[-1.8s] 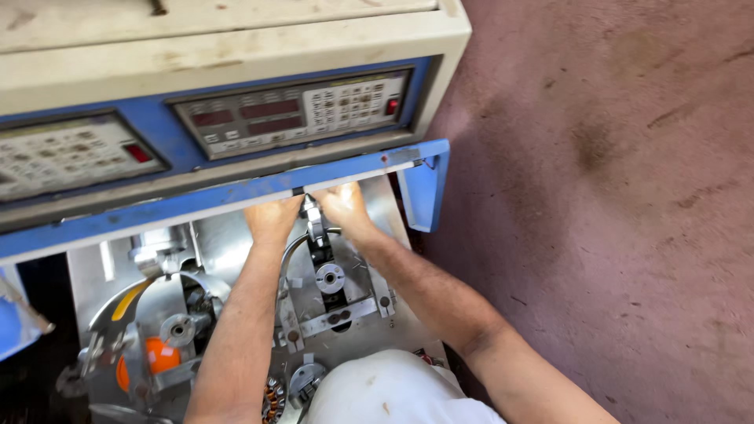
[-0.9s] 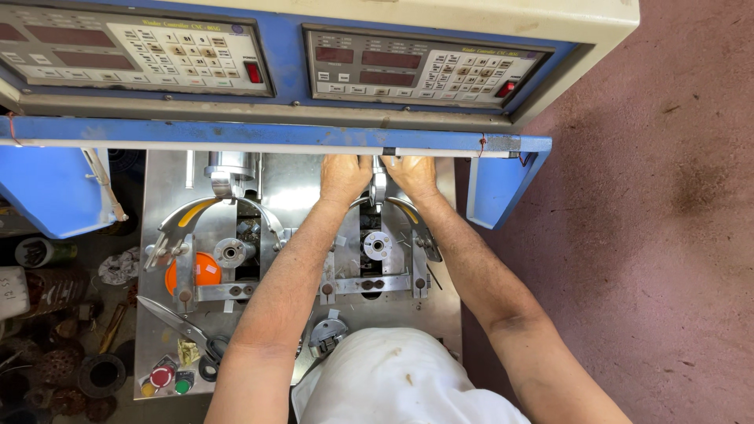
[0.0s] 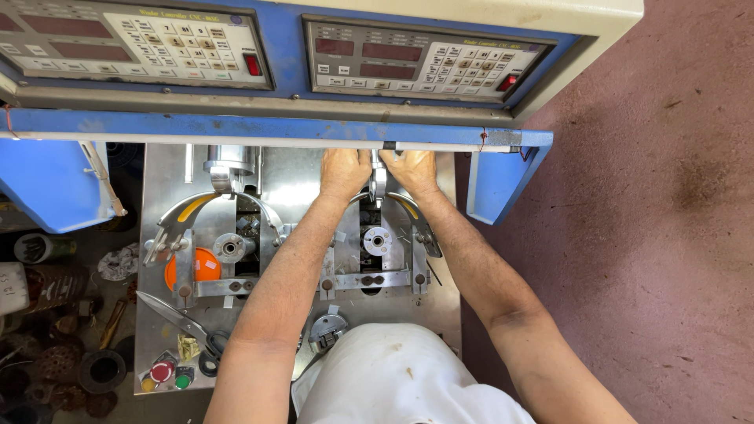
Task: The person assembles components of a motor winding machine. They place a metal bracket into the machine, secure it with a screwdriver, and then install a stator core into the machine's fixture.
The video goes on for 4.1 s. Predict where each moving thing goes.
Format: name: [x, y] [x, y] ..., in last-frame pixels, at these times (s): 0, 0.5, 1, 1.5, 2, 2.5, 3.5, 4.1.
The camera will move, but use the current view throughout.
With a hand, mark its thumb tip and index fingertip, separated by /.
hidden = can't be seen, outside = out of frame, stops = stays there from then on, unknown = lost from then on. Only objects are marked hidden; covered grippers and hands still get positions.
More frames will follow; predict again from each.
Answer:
long steel bolt: hidden hidden hidden hidden hidden hidden [390, 185] [369, 331]
left hand: [367, 142]/[363, 142] [365, 142]/[362, 145] [366, 142]/[363, 144] [366, 141]/[363, 144] [366, 141]/[362, 144] [365, 142]/[362, 141] [387, 186]/[393, 177] [365, 328]/[366, 324]
right hand: [379, 144]/[390, 132] [377, 143]/[391, 133] [378, 143]/[390, 136] [379, 143]/[390, 137] [380, 144]/[388, 137] [378, 143]/[390, 133] [399, 192]/[396, 185] [409, 327]/[412, 317]

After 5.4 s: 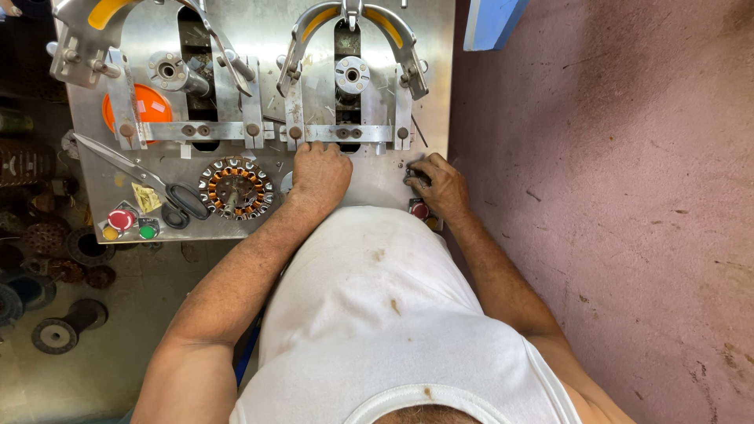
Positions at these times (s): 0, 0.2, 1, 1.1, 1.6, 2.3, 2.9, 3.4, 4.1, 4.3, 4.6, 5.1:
round steel guide head with protruding nose: [351, 8] [351, 8] outside outside outside [383, 90] [397, 209] [388, 207] stops
steel cylinder base: hidden hidden outside outside outside [361, 34] [382, 220] stops
left hand: [334, 175]/[331, 171] [344, 178]/[339, 169] outside outside outside [383, 24]/[366, 29] [372, 205]/[381, 219] [374, 239]/[361, 196] [389, 241]/[372, 181] [394, 231]/[380, 173] [393, 229]/[387, 185] [389, 231]/[388, 187]
right hand: [405, 186]/[412, 168] [405, 188]/[412, 168] [378, 6]/[372, 29] [377, 3]/[369, 26] [368, 3]/[366, 29] [363, 123]/[394, 78] [390, 220]/[409, 217] [399, 218]/[410, 197] [400, 218]/[401, 204] [398, 218]/[399, 203] [395, 219]/[397, 203] [414, 212]/[401, 204]

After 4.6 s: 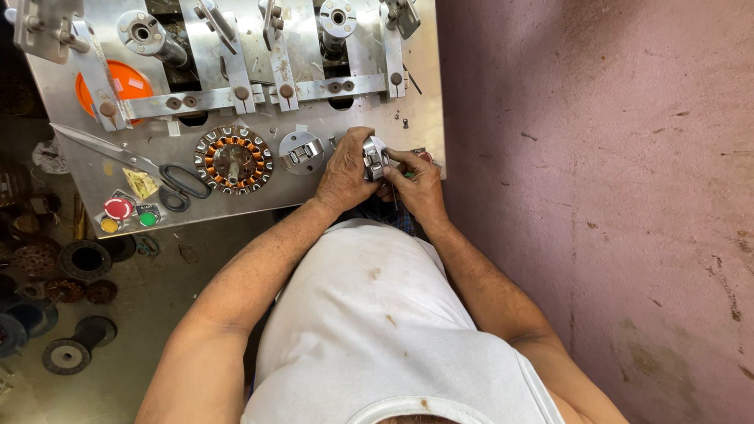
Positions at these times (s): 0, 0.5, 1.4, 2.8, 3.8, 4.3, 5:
round steel guide head with protruding nose: [375, 157] [371, 159] [384, 154] [386, 145] [382, 153] [371, 154] [367, 157]
L-shaped hex key: hidden hidden [410, 163] [406, 141] hidden hidden hidden
left hand: [383, 180]/[371, 131] [379, 183]/[373, 134] [385, 163]/[379, 144] [382, 159]/[376, 147] [387, 154]/[379, 152] [388, 146]/[382, 140] [368, 175]/[369, 149]
right hand: [384, 168]/[384, 151] [404, 159]/[389, 152] [388, 153]/[393, 147] [391, 149]/[398, 139] [415, 149]/[414, 140] [413, 141]/[413, 135] [429, 133]/[443, 111]

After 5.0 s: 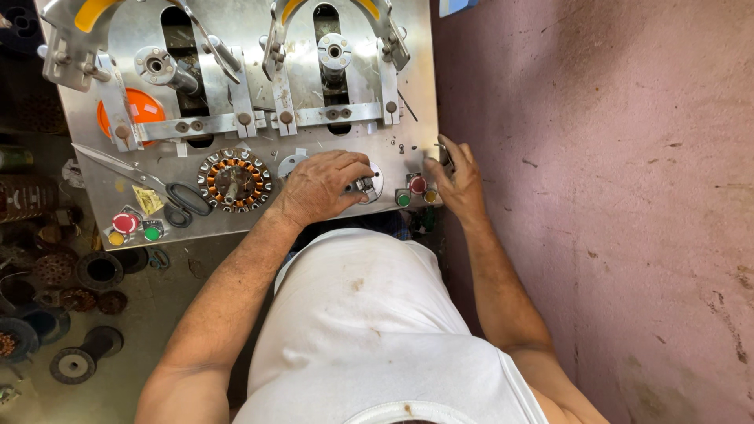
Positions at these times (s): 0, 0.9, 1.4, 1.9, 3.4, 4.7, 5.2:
L-shaped hex key: hidden [386, 195] [391, 193] [396, 188] [389, 184] [358, 201] [377, 196]
left hand: [367, 201]/[368, 176] [374, 200]/[372, 159] stops
right hand: [427, 160]/[441, 138] [383, 200]/[385, 184] [393, 197]/[382, 185] [396, 186]/[397, 176] [378, 192]/[382, 184] [368, 202]/[376, 186] [377, 196]/[376, 188]

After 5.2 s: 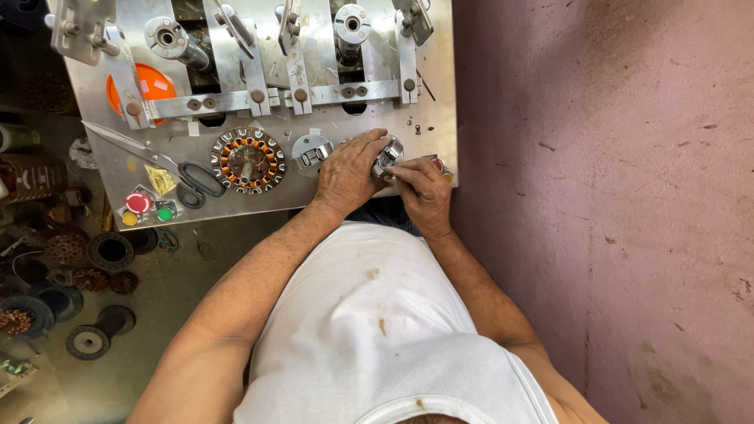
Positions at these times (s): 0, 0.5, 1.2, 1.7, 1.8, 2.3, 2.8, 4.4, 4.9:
round steel guide head with protruding nose: [388, 157] [387, 158] [386, 161] [387, 166] [387, 164] [405, 169] [393, 178] hidden hidden
L-shaped hex key: [391, 177] [413, 172] [419, 118] [423, 87] [423, 86] [428, 98] stops
left hand: [390, 184]/[387, 139] [390, 186]/[386, 140] [383, 188]/[394, 129] [385, 191]/[398, 136] [384, 187]/[397, 133] [400, 183]/[393, 124] [350, 136]/[387, 138] [296, 109]/[329, 129] [255, 147]/[277, 152]
right hand: [391, 177]/[390, 168] [403, 171]/[402, 156] [448, 135]/[456, 123] [428, 98]/[431, 91] [428, 98]/[432, 89] [396, 204]/[393, 137] [392, 203]/[368, 150] unknown

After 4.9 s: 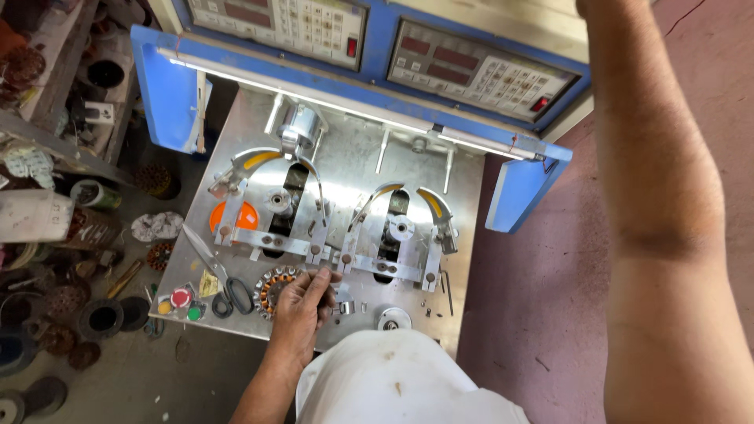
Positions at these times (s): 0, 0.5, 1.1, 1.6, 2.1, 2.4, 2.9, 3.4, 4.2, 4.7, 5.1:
round steel guide head with slotted block: [343, 307] [343, 307] [345, 298] [397, 302] stops
small dark screw: [439, 314] [439, 314] [439, 314] hidden hidden hidden hidden hidden [438, 307] [433, 319] [415, 321]
left hand: [326, 272]/[336, 280] [313, 285]/[318, 293] [338, 316]/[334, 302] [379, 325]/[386, 317] [386, 326]/[383, 325] [388, 325]/[379, 333] [387, 325]/[373, 327] [368, 309]/[369, 323] [357, 275]/[393, 291] [391, 337]/[400, 294] [394, 331]/[398, 294]

